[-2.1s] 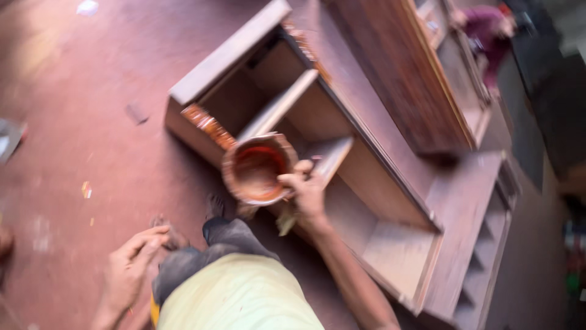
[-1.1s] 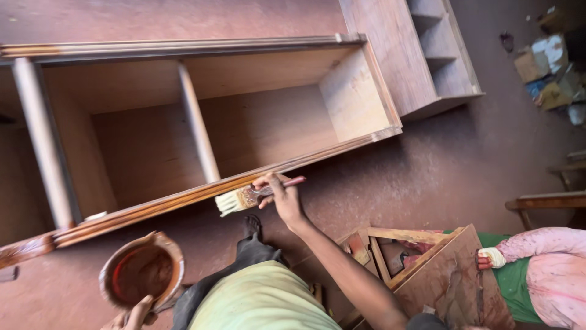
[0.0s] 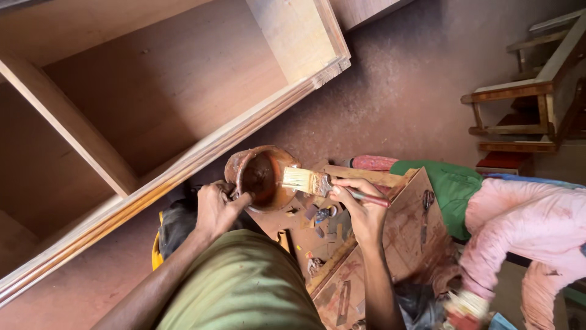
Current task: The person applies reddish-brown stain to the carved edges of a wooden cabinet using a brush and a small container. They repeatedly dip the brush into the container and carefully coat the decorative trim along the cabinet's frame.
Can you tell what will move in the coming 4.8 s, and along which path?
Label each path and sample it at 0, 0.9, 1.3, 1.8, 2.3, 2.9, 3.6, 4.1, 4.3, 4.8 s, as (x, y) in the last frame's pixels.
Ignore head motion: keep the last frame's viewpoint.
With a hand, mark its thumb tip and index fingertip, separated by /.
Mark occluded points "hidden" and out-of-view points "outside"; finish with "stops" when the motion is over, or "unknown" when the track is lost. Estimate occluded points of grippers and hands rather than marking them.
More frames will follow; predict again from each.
small stain jug with handle: (261, 179) (273, 88) (311, 99) (314, 122) (318, 117) (318, 116) (320, 121) stops
red-handled paintbrush: (328, 186) (356, 92) (373, 66) (364, 60) (370, 50) (369, 61) (365, 54) (368, 64) (364, 63) (365, 55)
left hand: (246, 196)/(233, 200) (269, 107)/(265, 111) (315, 116)/(313, 120) (324, 138)/(321, 141) (329, 132)/(326, 135) (328, 132)/(327, 135) (330, 136)/(328, 139) stops
right hand: (338, 186)/(339, 181) (369, 102)/(375, 105) (380, 67)/(381, 62) (365, 64)/(366, 59) (368, 55)/(368, 52) (369, 64)/(369, 60) (363, 58)/(362, 55) (367, 68)/(367, 64) (367, 68)/(366, 64) (367, 58)/(368, 56)

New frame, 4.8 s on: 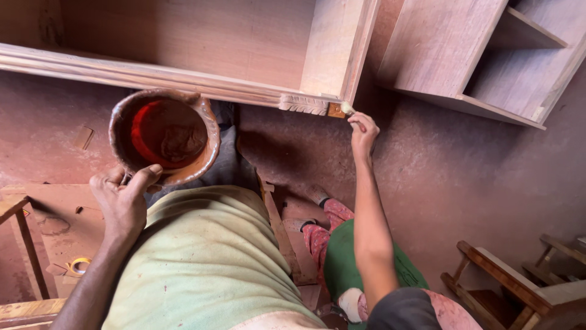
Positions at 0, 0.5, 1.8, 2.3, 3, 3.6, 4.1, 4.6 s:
small stain jug with handle: (165, 138) (164, 136) (157, 138) (139, 138) (123, 138) (128, 133) (128, 129) (135, 128)
red-handled paintbrush: (353, 116) (348, 117) (296, 106) (280, 96) (262, 113) (298, 94) (300, 96) (309, 96)
left hand: (152, 169)/(157, 168) (151, 167)/(155, 169) (142, 170)/(147, 168) (128, 171)/(134, 172) (116, 173)/(122, 173) (118, 166)/(123, 168) (119, 162)/(127, 163) (126, 162)/(133, 162)
right hand: (354, 122)/(355, 120) (349, 121)/(347, 118) (295, 110)/(291, 109) (276, 89)/(276, 89) (251, 122)/(251, 121) (301, 89)/(299, 90) (302, 97)/(302, 95) (313, 96)/(319, 96)

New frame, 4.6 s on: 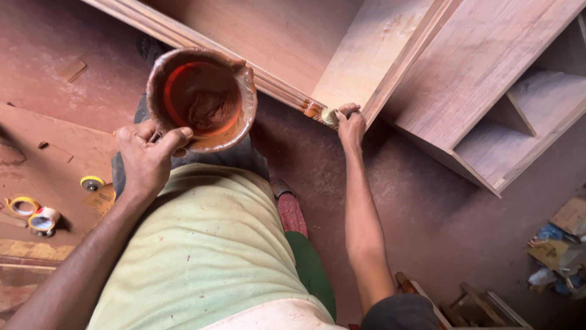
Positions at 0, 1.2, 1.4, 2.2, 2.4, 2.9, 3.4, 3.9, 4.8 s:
small stain jug with handle: (201, 101) (241, 113) (253, 122) (260, 131) (269, 135) (272, 127) (252, 126) (244, 123) (240, 121)
red-handled paintbrush: (339, 113) (396, 140) (270, 146) (344, 182) (327, 183) (390, 171) (365, 144) (368, 145) (350, 128)
left hand: (185, 131)/(187, 132) (217, 137)/(200, 141) (235, 146)/(210, 148) (239, 150)/(218, 151) (245, 153)/(224, 151) (248, 146)/(234, 144) (229, 147)/(218, 142) (224, 144)/(212, 143) (218, 144)/(208, 146)
right hand: (342, 114)/(347, 116) (404, 139)/(414, 136) (266, 143)/(260, 135) (341, 189)/(348, 188) (328, 191)/(325, 192) (394, 176)/(397, 177) (362, 147)/(367, 143) (363, 146)/(368, 142) (345, 135)/(341, 128)

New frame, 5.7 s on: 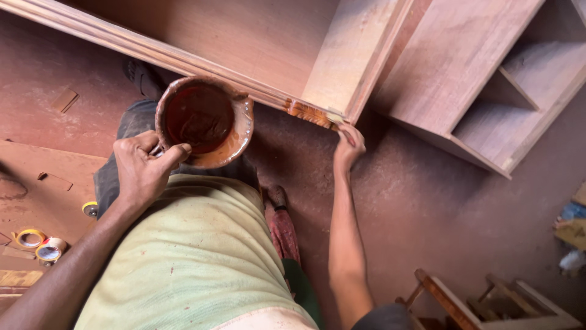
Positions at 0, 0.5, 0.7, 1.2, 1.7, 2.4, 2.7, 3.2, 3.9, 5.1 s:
small stain jug with handle: (204, 122) (204, 119) (202, 118) (206, 118) (199, 117) (199, 120) (191, 119) (197, 121) (197, 120) (144, 127)
red-handled paintbrush: (342, 129) (332, 138) (328, 135) (326, 134) (311, 133) (312, 121) (319, 128) (322, 130) (318, 124) (353, 111)
left hand: (183, 144)/(175, 149) (184, 145)/(176, 149) (183, 143)/(177, 147) (184, 142)/(178, 146) (178, 142)/(173, 146) (177, 145)/(171, 151) (169, 146)/(161, 155) (177, 145)/(169, 153) (174, 145)/(167, 152) (134, 156)/(131, 155)
right hand: (340, 132)/(341, 127) (335, 148)/(328, 139) (329, 149)/(324, 139) (321, 139)/(319, 135) (310, 143)/(303, 135) (304, 132)/(304, 128) (309, 140)/(308, 136) (324, 140)/(318, 134) (316, 132)/(309, 126) (352, 95)/(351, 99)

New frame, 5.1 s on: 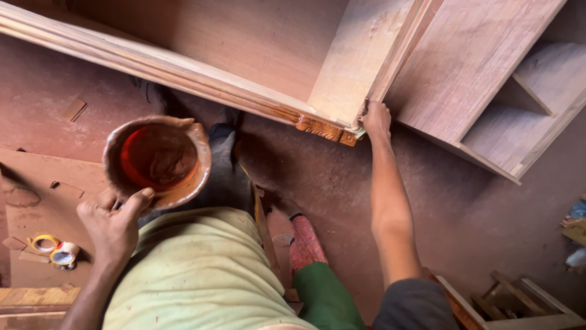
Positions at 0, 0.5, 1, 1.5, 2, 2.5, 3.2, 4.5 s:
small stain jug with handle: (157, 163) (170, 163) (170, 165) (177, 158) (139, 137) outside outside outside
red-handled paintbrush: (361, 126) (352, 115) (352, 116) (241, 66) (304, 95) (171, 52) outside (265, 132)
left hand: (148, 194)/(145, 192) (158, 190)/(156, 194) (159, 195)/(160, 194) (164, 185)/(166, 186) (123, 167)/(127, 166) outside outside outside
right hand: (360, 110)/(359, 114) (353, 104)/(351, 105) (354, 114)/(349, 113) (240, 65)/(240, 61) (304, 89)/(302, 88) (181, 44)/(181, 40) outside (261, 130)/(263, 128)

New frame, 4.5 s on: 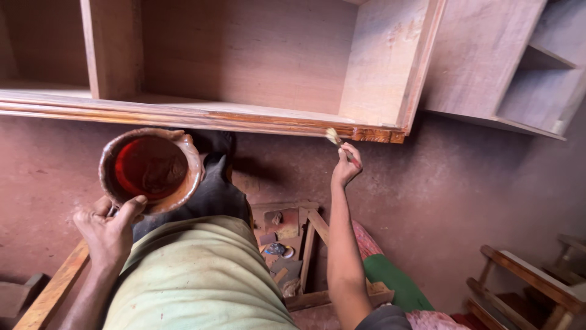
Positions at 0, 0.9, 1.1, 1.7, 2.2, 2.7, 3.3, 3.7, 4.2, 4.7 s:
small stain jug with handle: (151, 171) (169, 170) (174, 171) (135, 180) (54, 179) outside outside outside (65, 159) (222, 158)
red-handled paintbrush: (342, 148) (304, 136) (299, 135) (206, 125) (308, 141) (76, 120) (59, 110) (237, 129) (159, 137) (354, 245)
left hand: (137, 198)/(137, 196) (157, 196)/(156, 195) (163, 197)/(160, 198) (125, 208)/(128, 209) (36, 210)/(45, 211) outside outside outside (43, 190)/(51, 191) (190, 165)/(185, 160)
right hand: (338, 147)/(340, 145) (304, 139)/(296, 144) (303, 142)/(298, 147) (200, 124)/(188, 129) (305, 132)/(302, 131) (79, 122)/(81, 121) (51, 113)/(37, 112) (241, 130)/(241, 135) (162, 142)/(165, 141) (361, 256)/(370, 253)

